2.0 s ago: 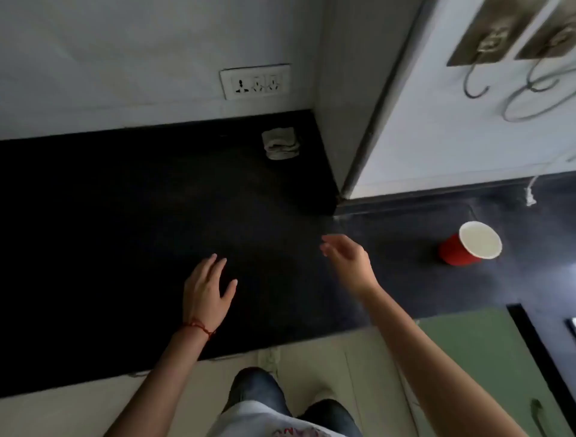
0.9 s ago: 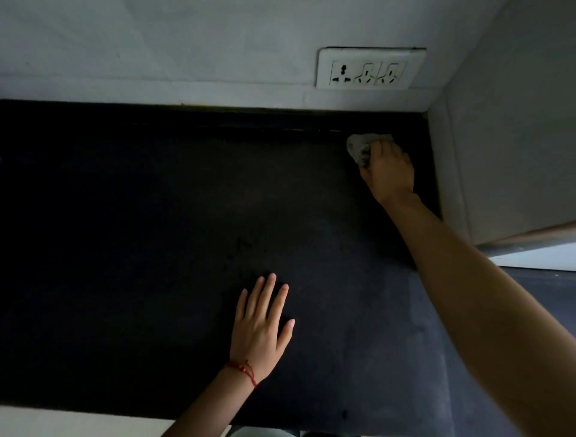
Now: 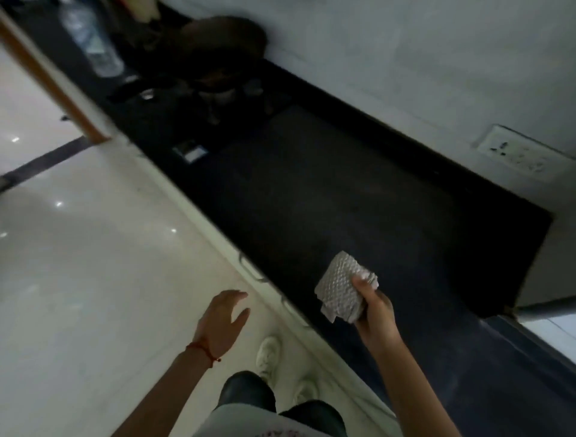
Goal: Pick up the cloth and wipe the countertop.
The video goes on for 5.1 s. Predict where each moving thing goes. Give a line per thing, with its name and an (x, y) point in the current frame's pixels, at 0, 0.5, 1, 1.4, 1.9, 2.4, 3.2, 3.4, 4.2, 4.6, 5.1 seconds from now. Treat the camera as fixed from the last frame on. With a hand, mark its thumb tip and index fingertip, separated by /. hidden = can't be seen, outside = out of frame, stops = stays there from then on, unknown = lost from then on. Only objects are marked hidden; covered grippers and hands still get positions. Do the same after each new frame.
gray cloth: (345, 287) (212, 296) (168, 260) (106, 216) (36, 164) (30, 134) (9, 86) (10, 89) (40, 18) (72, 37) (78, 35)
left hand: (252, 307)/(246, 295) (88, 416)/(94, 413) (23, 352)/(32, 354) outside outside outside outside outside (20, 18)/(30, 22) (40, 22)/(56, 32) (42, 23)/(57, 31)
right hand: (351, 277)/(343, 275) (202, 296)/(213, 292) (155, 261)/(171, 258) (95, 214)/(108, 213) (25, 162)/(37, 161) (19, 130)/(32, 132) outside/(14, 84) (1, 81)/(15, 89) (32, 14)/(39, 14) (62, 40)/(71, 31) (68, 40)/(76, 30)

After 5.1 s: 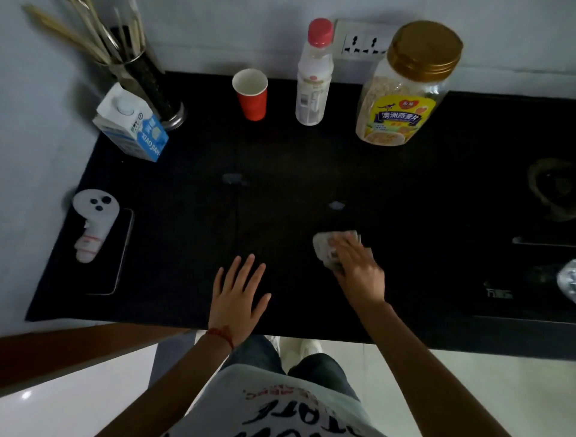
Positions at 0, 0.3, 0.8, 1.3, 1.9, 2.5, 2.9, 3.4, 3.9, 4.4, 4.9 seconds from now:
gray cloth: (335, 249) (335, 206) (334, 198) (309, 219) (270, 231) (234, 184) (223, 175) (222, 178) (245, 212) (297, 264) outside
left hand: (267, 286)/(259, 267) (267, 285)/(260, 267) (267, 293)/(261, 268) (266, 293)/(260, 266) (220, 261)/(209, 242) (201, 254)/(191, 237) (200, 254)/(190, 236) (201, 255)/(191, 237) (199, 256)/(191, 240) (229, 262)/(226, 243) (410, 380)/(398, 356)
right hand: (335, 272)/(334, 244) (334, 222)/(333, 195) (329, 214)/(333, 187) (309, 235)/(308, 206) (276, 257)/(267, 230) (236, 200)/(227, 176) (225, 189)/(217, 166) (224, 194)/(217, 169) (249, 233)/(240, 206) (300, 283)/(299, 254) outside

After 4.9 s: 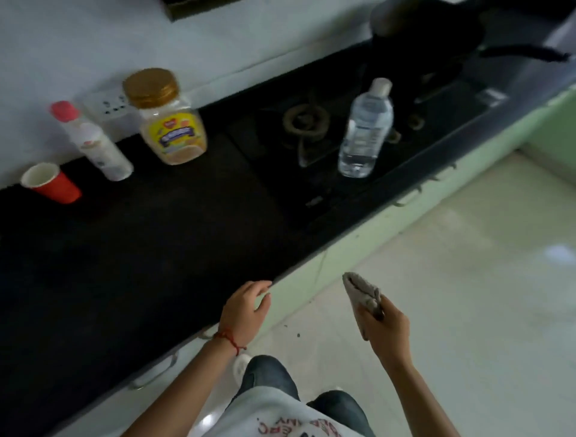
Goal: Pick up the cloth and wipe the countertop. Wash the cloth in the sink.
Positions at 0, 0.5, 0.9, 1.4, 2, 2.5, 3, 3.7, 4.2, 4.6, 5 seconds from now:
gray cloth: (363, 299) (535, 434) outside outside outside outside outside outside outside outside outside
left hand: (271, 291)/(271, 285) (368, 310)/(373, 320) (427, 270)/(431, 275) (552, 231)/(559, 234) outside outside outside outside outside outside outside
right hand: (357, 301)/(354, 299) (531, 425)/(528, 424) outside outside outside outside outside outside outside outside outside

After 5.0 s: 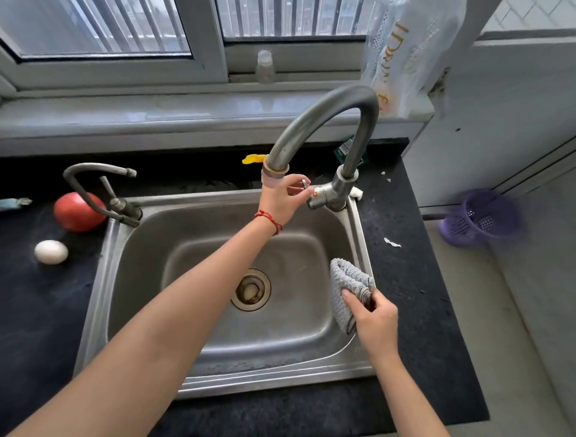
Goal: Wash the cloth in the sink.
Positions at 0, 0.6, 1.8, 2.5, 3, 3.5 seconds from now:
gray cloth: (350, 291) (303, 266) (261, 257) (264, 244) (260, 243) (267, 247)
left hand: (311, 188)/(307, 186) (262, 222)/(267, 225) (259, 236)/(274, 247) (247, 245)/(254, 238) (264, 246)/(259, 233) (256, 275)/(245, 264)
right hand: (342, 291)/(347, 288) (298, 264)/(300, 258) (255, 224)/(253, 237) (278, 241)/(287, 240) (271, 242)/(272, 258) (264, 231)/(264, 229)

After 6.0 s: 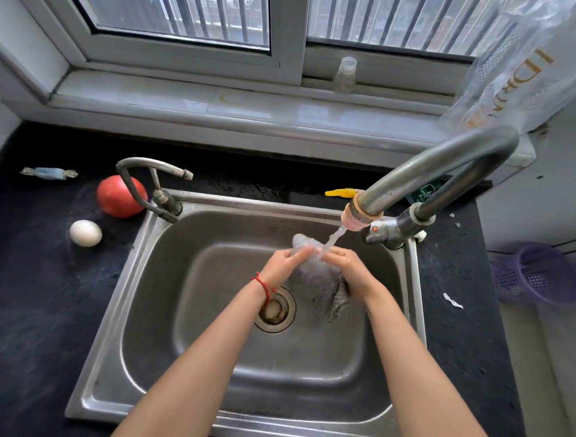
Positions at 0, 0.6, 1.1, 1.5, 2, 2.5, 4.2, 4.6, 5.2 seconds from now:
gray cloth: (320, 275) (308, 268) (303, 272) (312, 288) (301, 263) (307, 273) (315, 289) (302, 279) (291, 277)
left hand: (314, 245)/(313, 253) (297, 249)/(306, 270) unknown
right hand: (313, 253)/(304, 254) (310, 254)/(304, 255) (318, 242)/(317, 263) (337, 241)/(332, 260) (316, 261)/(313, 254) (304, 239)/(310, 262) (332, 247)/(331, 266) (302, 262)/(298, 262) (298, 262)/(300, 279)

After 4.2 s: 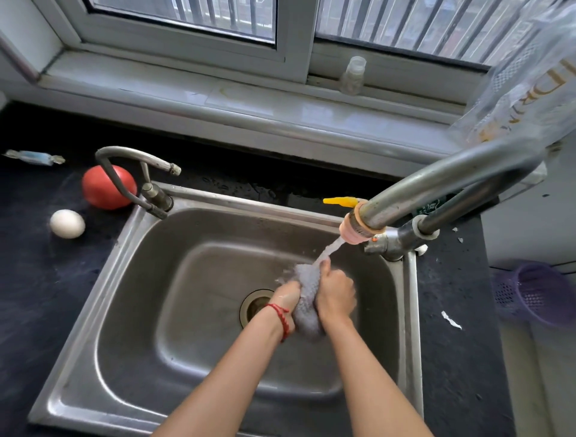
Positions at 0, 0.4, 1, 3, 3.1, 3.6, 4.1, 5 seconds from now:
gray cloth: (307, 297) (294, 287) (283, 284) (294, 285) (303, 291) (301, 297) (299, 289) (306, 286)
left hand: (308, 278)/(309, 283) (273, 260)/(297, 275) unknown
right hand: (328, 255)/(325, 275) (295, 269)/(291, 269) (291, 270)/(292, 287) (313, 261)/(312, 278) (322, 255)/(316, 275) (303, 278)/(297, 292) (310, 258)/(310, 279) (329, 252)/(323, 273)

